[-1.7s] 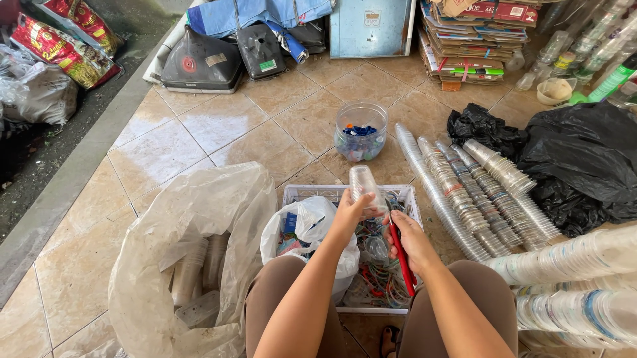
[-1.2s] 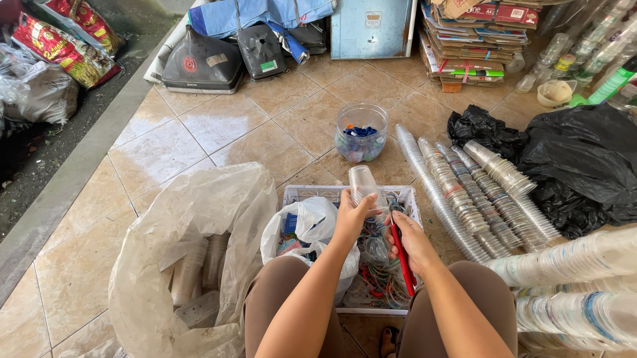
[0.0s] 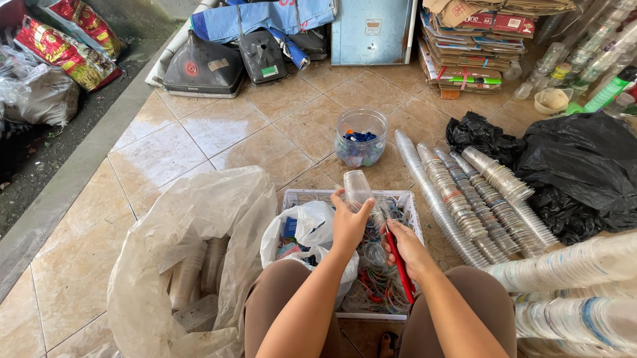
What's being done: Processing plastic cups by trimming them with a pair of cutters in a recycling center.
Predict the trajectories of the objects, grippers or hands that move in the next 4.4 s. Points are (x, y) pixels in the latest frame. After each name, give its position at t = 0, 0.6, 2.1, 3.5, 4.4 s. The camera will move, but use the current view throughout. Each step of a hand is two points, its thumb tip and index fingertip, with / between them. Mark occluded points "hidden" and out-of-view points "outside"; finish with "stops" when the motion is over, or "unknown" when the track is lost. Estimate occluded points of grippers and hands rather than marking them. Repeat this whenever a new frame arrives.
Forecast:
left hand: (373, 198)/(344, 191) (347, 196)/(343, 193) (362, 199)/(350, 189) (383, 200)/(353, 190) (373, 191)/(355, 192)

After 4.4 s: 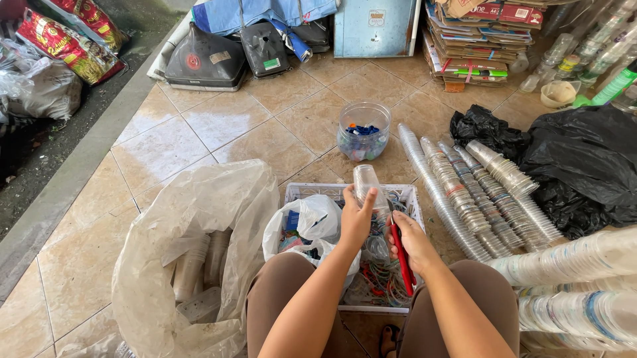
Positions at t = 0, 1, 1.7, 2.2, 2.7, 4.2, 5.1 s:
red utility cutter: (400, 253) (399, 251) (398, 249) (403, 253) (395, 254) (534, 348) outside
clear plastic cup: (369, 190) (368, 187) (365, 186) (375, 194) (331, 194) (490, 284) outside
left hand: (376, 184)/(358, 185) (374, 185)/(354, 180) (348, 185)/(350, 185) (365, 190)/(368, 191) (320, 192)/(321, 194) (475, 270)/(489, 222) (356, 228)/(384, 207)
right hand: (395, 212)/(387, 223) (392, 214)/(385, 226) (399, 209)/(390, 220) (390, 213)/(394, 222) (379, 218)/(382, 223) (523, 305)/(540, 286) outside

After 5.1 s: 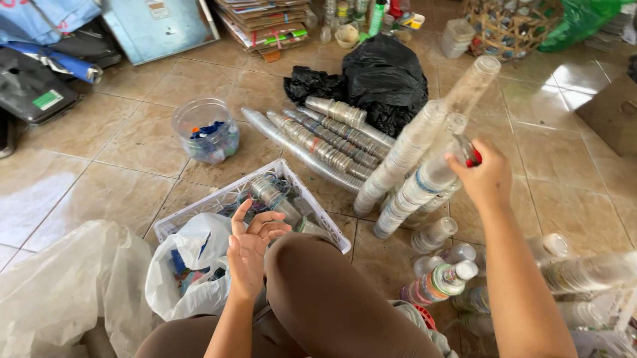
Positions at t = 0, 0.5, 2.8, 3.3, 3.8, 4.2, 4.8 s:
red utility cutter: (472, 155) (488, 207) hidden (320, 140) (267, 149) (265, 155) (257, 145)
clear plastic cup: hidden hidden hidden hidden hidden (280, 270) (279, 234)
left hand: (232, 236)/(251, 199) (251, 232)/(262, 207) unknown
right hand: (449, 157)/(466, 158) (482, 183)/(495, 173) unknown

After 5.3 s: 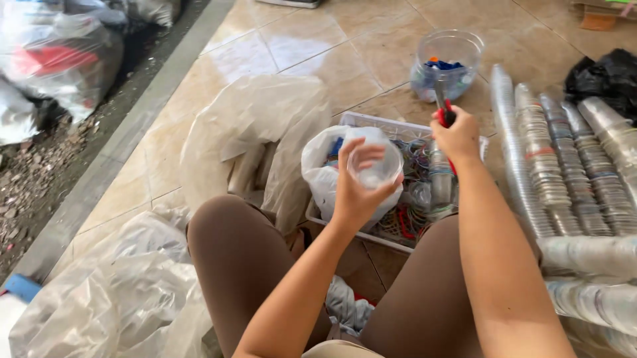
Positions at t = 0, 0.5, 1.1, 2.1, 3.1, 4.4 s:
red utility cutter: (446, 115) (444, 130) (400, 159) (397, 136) (405, 130) (419, 143)
clear plastic cup: (374, 165) (357, 153) (301, 139) (352, 152) (364, 142) (370, 143)
left hand: (403, 178)/(362, 139) (401, 179)/(343, 109) (321, 155)/(298, 112) (363, 180)/(343, 125) (364, 152)/(363, 107) (348, 140)/(356, 123)
right hand: (432, 120)/(432, 119) (431, 136)/(430, 134) (384, 155)/(392, 147) (381, 122)/(382, 123) (387, 134)/(389, 129) (399, 147)/(397, 141)

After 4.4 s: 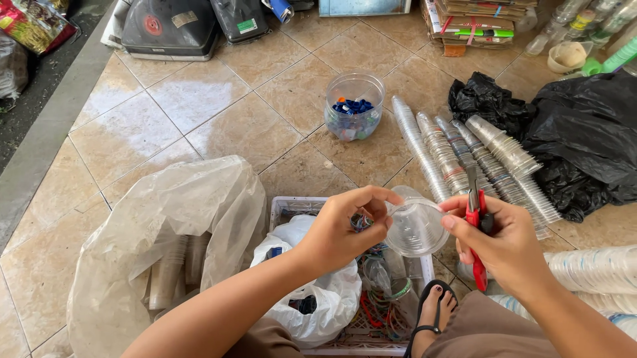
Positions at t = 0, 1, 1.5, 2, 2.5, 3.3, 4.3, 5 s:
red utility cutter: (476, 221) (490, 228) (484, 226) (489, 217) (481, 215) (488, 217) (484, 225) (458, 231)
clear plastic cup: (413, 223) (421, 210) (422, 227) (438, 223) (428, 225) (417, 188) (415, 221) (415, 253)
left hand: (388, 227)/(400, 207) (397, 217)/(393, 213) (401, 233)/(384, 238) (410, 252)/(407, 231) (403, 234)/(398, 237) (392, 211)/(392, 213) (386, 238)/(377, 237) (401, 233)/(408, 219)
right hand: (448, 223)/(443, 212) (464, 216)/(460, 210) (462, 220)/(456, 217) (469, 205)/(464, 201) (458, 209)/(453, 203) (473, 204)/(457, 198) (455, 220)/(453, 218) (428, 240)/(422, 228)

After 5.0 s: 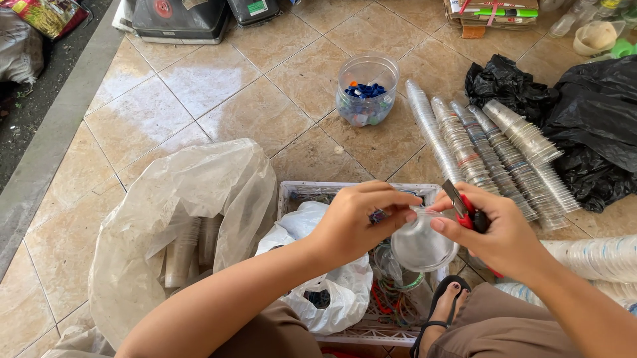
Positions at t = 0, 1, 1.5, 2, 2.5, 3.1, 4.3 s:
red utility cutter: (468, 218) (475, 237) (471, 228) (463, 215) (447, 226) (442, 236) (437, 237)
clear plastic cup: (423, 240) (423, 268) (428, 251) (416, 232) (389, 212) stops
left hand: (409, 219)/(417, 204) (416, 214)/(414, 209) (408, 210)/(406, 194) (408, 203)/(405, 200) (405, 205)/(387, 169) (405, 200)/(394, 174) (400, 191)/(382, 176)
right hand: (437, 226)/(431, 215) (438, 213)/(424, 205) (439, 212)/(430, 206) (433, 190)/(431, 186) (446, 188)/(434, 210) (438, 194)/(426, 218) (431, 192)/(420, 218)

